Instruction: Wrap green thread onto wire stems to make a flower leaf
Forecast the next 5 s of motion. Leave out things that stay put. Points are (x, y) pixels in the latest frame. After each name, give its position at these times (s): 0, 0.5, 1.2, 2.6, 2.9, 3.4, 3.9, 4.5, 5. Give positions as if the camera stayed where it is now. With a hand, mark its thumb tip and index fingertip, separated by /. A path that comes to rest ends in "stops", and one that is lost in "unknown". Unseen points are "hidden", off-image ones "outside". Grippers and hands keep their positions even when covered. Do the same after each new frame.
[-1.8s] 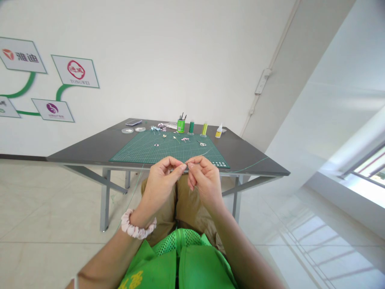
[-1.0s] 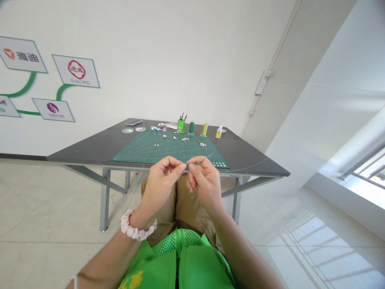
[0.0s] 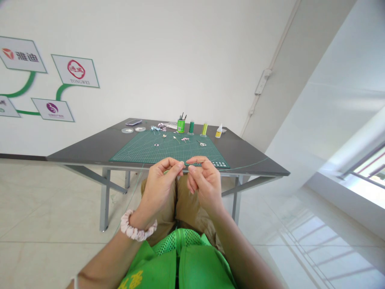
wire leaf stem with green thread: (185, 165) (187, 166) (187, 169) (186, 178) stops
left hand: (184, 163)/(180, 174) (187, 167)/(183, 172) (186, 170)/(183, 173) (183, 180)/(184, 189) (183, 180)/(184, 188) (182, 180)/(182, 188) (183, 179)/(184, 185) stops
right hand: (189, 165)/(188, 165) (190, 162)/(190, 167) (189, 165)/(191, 170) (188, 177)/(190, 183) (188, 178)/(190, 183) (194, 174)/(192, 179) (195, 172)/(194, 177) (192, 175)/(191, 181) (193, 174)/(192, 180)

